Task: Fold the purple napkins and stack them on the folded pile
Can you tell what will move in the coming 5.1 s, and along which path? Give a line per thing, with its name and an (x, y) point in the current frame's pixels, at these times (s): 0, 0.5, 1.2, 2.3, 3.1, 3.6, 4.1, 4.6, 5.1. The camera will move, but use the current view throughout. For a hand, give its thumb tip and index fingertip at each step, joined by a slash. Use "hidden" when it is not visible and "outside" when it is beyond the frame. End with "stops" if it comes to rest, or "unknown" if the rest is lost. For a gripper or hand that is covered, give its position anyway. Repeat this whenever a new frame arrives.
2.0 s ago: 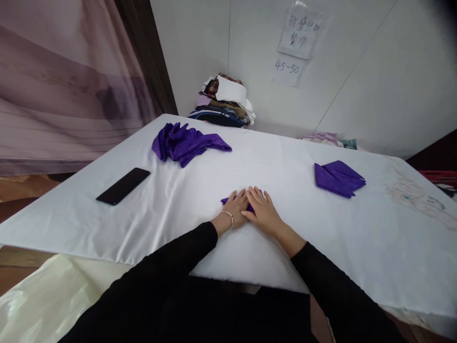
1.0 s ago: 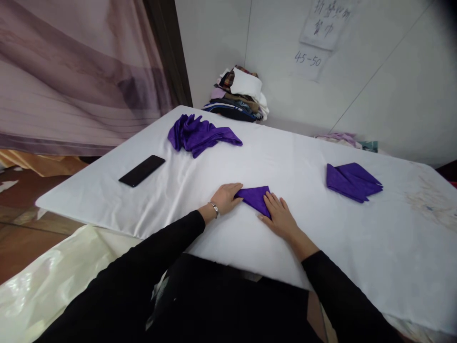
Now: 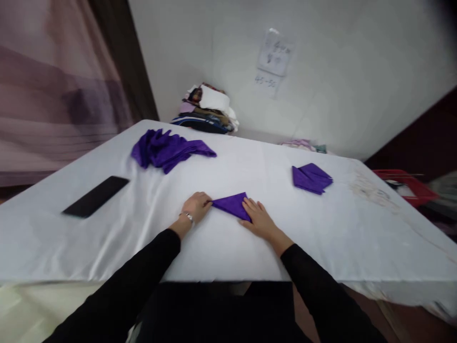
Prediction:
left hand: (211, 202)/(213, 203) (209, 202)/(212, 207) (232, 209)/(232, 195) (238, 204)/(236, 192) (250, 210)/(247, 197) (247, 212)/(247, 197) unknown
right hand: (240, 222)/(242, 203) (240, 222)/(241, 201) (240, 223)/(240, 203) (249, 230)/(250, 210) (261, 223)/(261, 223) (242, 220)/(242, 204) (226, 208)/(229, 192) (231, 215)/(237, 199) (245, 218)/(249, 202)

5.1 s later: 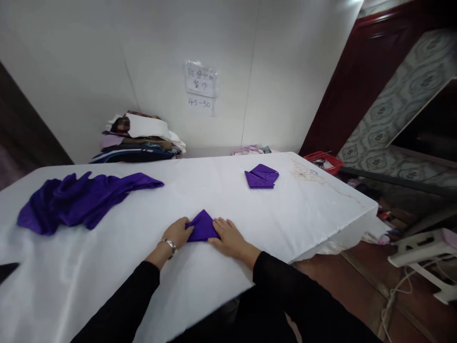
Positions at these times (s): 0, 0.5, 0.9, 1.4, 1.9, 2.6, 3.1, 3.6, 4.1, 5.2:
purple satin napkin: (202, 228) (212, 234) (257, 210) (285, 183) stops
left hand: (192, 227)/(191, 228) (208, 226)/(204, 227) (231, 205)/(230, 203) (242, 219)/(246, 222) (243, 217)/(246, 220) (243, 218)/(247, 220) (243, 217)/(246, 220) (229, 225)/(231, 229) (184, 230)/(187, 237) (94, 230)/(92, 227)
right hand: (209, 241)/(211, 222) (220, 230)/(214, 211) (263, 209)/(260, 204) (286, 181)/(288, 179) (280, 180)/(282, 180) (279, 183)/(282, 184) (270, 196)/(273, 191) (232, 228)/(229, 223) (187, 240)/(185, 236) (189, 251)/(188, 245)

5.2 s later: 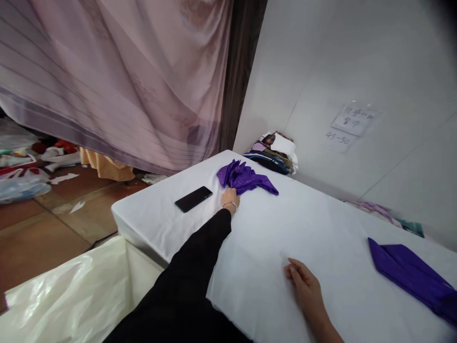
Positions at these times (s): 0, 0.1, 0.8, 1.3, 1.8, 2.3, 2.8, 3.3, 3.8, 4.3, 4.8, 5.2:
purple satin napkin: (241, 185) (241, 184) (291, 253) (294, 257) (296, 265) (323, 229) (293, 255) (297, 252) (298, 252) (298, 253) (299, 255) (296, 264)
left hand: (238, 195)/(238, 192) (237, 194)/(238, 193) (309, 300)/(305, 296) (275, 245)/(276, 235) (282, 236)/(283, 237) (304, 228)/(300, 229) (269, 224)/(269, 225) (300, 277)/(299, 278) (302, 261)/(290, 268) (305, 266)/(304, 271) (314, 273)/(310, 280) (310, 309)/(305, 296)
right hand: (290, 269)/(287, 262) (291, 268)/(287, 261) (303, 264)/(303, 248) (318, 267)/(317, 256) (309, 269)/(303, 257) (347, 245)/(337, 234) (329, 292)/(316, 283) (326, 284)/(323, 292) (323, 276)/(317, 278) (322, 281)/(317, 269) (322, 287)/(316, 278) (318, 310)/(310, 298)

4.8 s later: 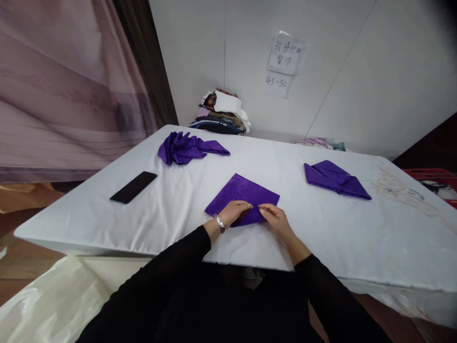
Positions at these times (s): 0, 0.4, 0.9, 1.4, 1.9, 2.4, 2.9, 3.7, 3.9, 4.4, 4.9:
purple satin napkin: (242, 197) (243, 204) (242, 205) (242, 201) (242, 200) (244, 197) (244, 196) (246, 200) (246, 200) (252, 197) (259, 192)
left hand: (253, 205)/(253, 211) (254, 229)/(253, 223) (252, 234)/(249, 229) (249, 217)/(245, 223) (249, 212)/(242, 219) (249, 198)/(245, 206) (245, 195)/(238, 203) (257, 210)/(256, 217) (254, 202)/(249, 213) (214, 162)/(212, 175) (196, 154)/(197, 160)
right hand: (260, 211)/(258, 207) (259, 227)/(255, 222) (257, 236)/(253, 225) (258, 234)/(254, 219) (261, 208)/(267, 217) (262, 201)/(262, 206) (260, 206)/(258, 208) (260, 211)/(254, 208) (260, 210)/(256, 212) (289, 203)/(285, 206) (316, 178)/(308, 187)

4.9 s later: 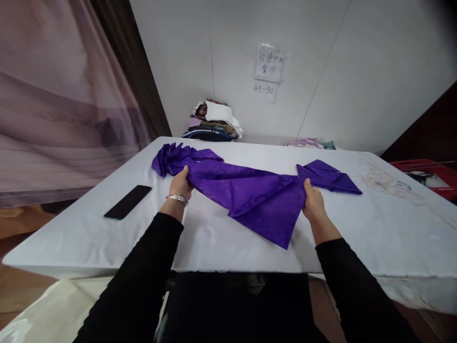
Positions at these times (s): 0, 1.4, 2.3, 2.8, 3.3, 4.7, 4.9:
purple satin napkin: (253, 196) (246, 209) (238, 214) (238, 206) (251, 152) (249, 208) (252, 197)
left hand: (190, 164)/(191, 170) (240, 233)/(237, 236) (194, 210)/(198, 209) (195, 201)/(200, 196) (210, 97)/(212, 101) unknown
right hand: (306, 178)/(300, 187) (280, 206)/(274, 188) (256, 264)/(249, 234) (283, 226)/(275, 222) (314, 126)/(308, 125) (310, 238)/(306, 241) (307, 203)/(305, 205)

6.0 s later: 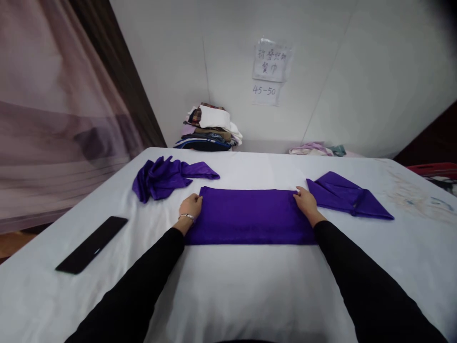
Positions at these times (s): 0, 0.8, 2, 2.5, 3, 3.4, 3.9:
left hand: (201, 197)/(200, 201) (199, 198)/(198, 199) (211, 212)/(205, 205) (210, 213)/(208, 207) (212, 214)/(210, 205) (214, 216)/(210, 206) (224, 226)/(222, 211)
right hand: (295, 195)/(296, 188) (291, 197)/(291, 190) (304, 204)/(302, 202) (291, 195)/(294, 191) (297, 194)/(298, 189) (294, 195)/(296, 188) (221, 238)/(226, 217)

